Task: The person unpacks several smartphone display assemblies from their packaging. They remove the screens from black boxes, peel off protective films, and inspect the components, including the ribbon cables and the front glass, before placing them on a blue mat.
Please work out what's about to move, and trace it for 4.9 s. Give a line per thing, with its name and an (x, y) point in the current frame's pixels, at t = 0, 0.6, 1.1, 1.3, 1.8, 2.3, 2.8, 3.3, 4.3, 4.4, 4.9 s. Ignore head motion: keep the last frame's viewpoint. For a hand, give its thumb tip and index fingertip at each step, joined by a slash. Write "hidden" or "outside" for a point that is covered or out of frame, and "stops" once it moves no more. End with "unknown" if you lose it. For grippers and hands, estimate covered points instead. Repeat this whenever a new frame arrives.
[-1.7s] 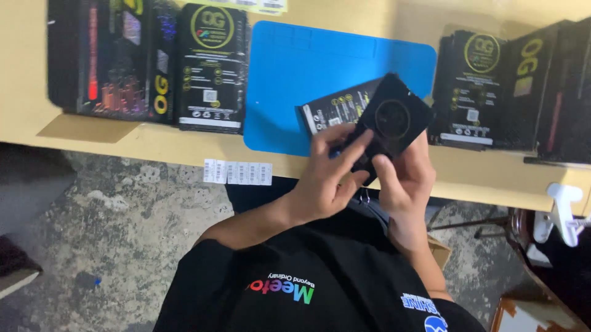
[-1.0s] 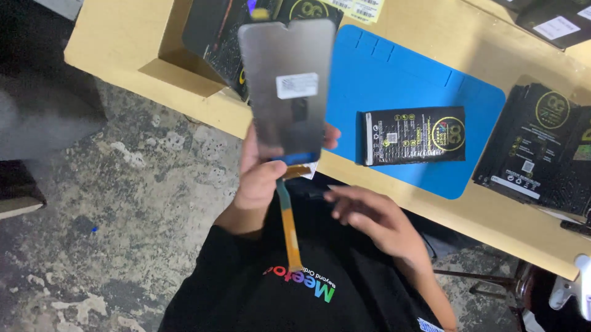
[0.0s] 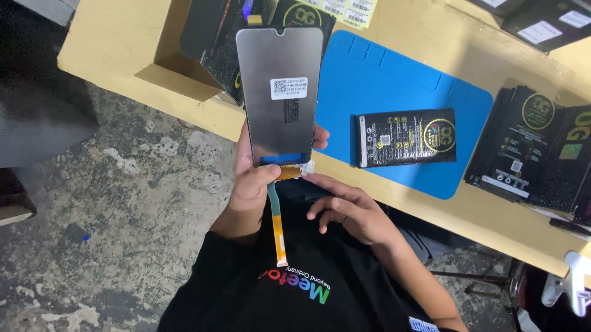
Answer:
smartphone display with ribbon cable: (280, 96) (413, 140) (417, 133) (416, 132) (417, 132) (414, 137) (416, 146) (416, 147) (477, 167) (472, 169) (488, 184)
black OG bubble pouch: (405, 137) (405, 137) (405, 137) (405, 137) (405, 137) (405, 137) (405, 137) (405, 137) (405, 137) (405, 137) (427, 137)
small white barcode sticker: (307, 169) (475, 172) (412, 145) (411, 144) (409, 143) (401, 145) (396, 151) (396, 151) hidden hidden hidden
left hand: (281, 170)/(284, 113) (391, 186)/(410, 142) (382, 170)/(411, 130) (382, 172)/(412, 130) (382, 172)/(411, 130) (371, 174)/(397, 137) (382, 181)/(401, 142) (378, 181)/(399, 142) (447, 196)/(481, 170) (443, 197)/(481, 176) (408, 172)/(419, 127)
right hand: (334, 200)/(309, 178) (486, 177)/(500, 187) (412, 137)/(433, 163) (410, 136)/(433, 163) (403, 135)/(430, 160) (407, 144)/(455, 148) (419, 154)/(541, 109) (409, 159)/(520, 118) (461, 206)/(453, 171) (452, 198)/(452, 174) (474, 203)/(484, 195)

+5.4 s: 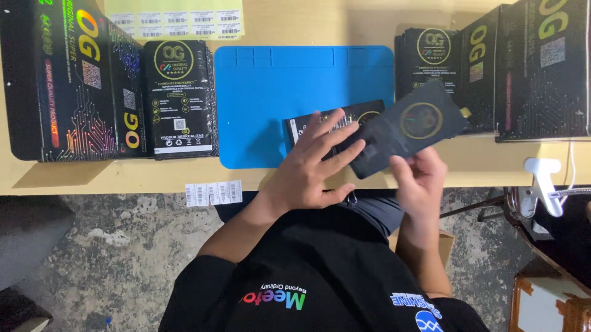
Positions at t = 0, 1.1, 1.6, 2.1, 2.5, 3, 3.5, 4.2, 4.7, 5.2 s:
smartphone display with ribbon cable: (404, 129) (297, 95) (301, 101) (299, 105) (316, 114) (344, 131) (354, 141) (341, 126) (352, 116) (335, 137)
small white barcode sticker: hidden (291, 105) (292, 111) (290, 114) (305, 129) (322, 142) hidden hidden hidden hidden
left hand: (357, 187)/(367, 147) (310, 145)/(286, 103) (298, 153)/(286, 109) (299, 159)/(286, 109) (311, 153)/(297, 113) (316, 155)/(318, 128) (317, 154)/(320, 138) (324, 160)/(327, 126) (343, 174)/(359, 168) (340, 204)/(346, 205)
right hand: (396, 158)/(396, 147) (298, 157)/(335, 102) (313, 169)/(318, 145) (322, 172)/(324, 146) (335, 158)/(347, 121) (367, 155)/(402, 111) (362, 163)/(403, 121) (329, 142)/(369, 82) (351, 133)/(344, 85) (334, 159)/(324, 94)

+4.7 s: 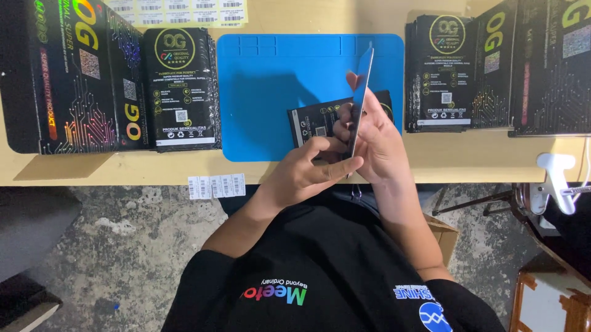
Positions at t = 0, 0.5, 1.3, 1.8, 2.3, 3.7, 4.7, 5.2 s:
smartphone display with ribbon cable: (360, 109) (341, 131) (329, 174) (332, 172) (378, 131) (501, 151) (416, 116) hidden
black OG bubble pouch: (334, 123) (334, 123) (334, 123) (334, 123) (334, 123) (362, 151) (359, 134) (352, 129)
left hand: (349, 169)/(367, 164) (346, 200)/(352, 202) (327, 195)/(332, 200) (328, 198)/(329, 200) (356, 166)/(366, 141) (349, 169)/(358, 132) (357, 161)/(346, 108) (353, 161)/(336, 109)
right hand: (358, 127)/(352, 75) (340, 154)/(331, 86) (334, 206)/(332, 132) (330, 206)/(331, 132) (360, 152)/(420, 82) (492, 174)/(529, 140) (414, 141)/(404, 109) (348, 171)/(369, 125)

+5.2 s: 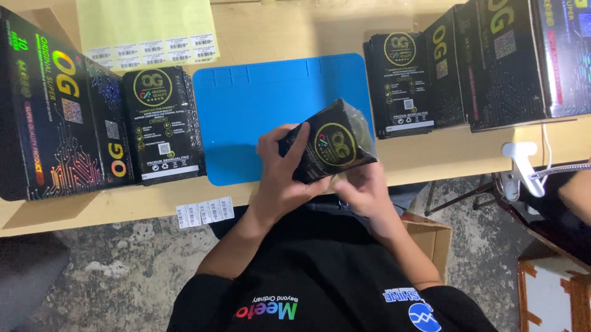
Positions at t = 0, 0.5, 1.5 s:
black OG bubble pouch: (328, 143) (348, 106) (406, 85)
left hand: (332, 172)/(309, 126) (363, 181)/(337, 118) (396, 193)/(409, 143)
right hand: (330, 182)/(343, 137) (368, 154)/(379, 113) (419, 139)/(426, 116)

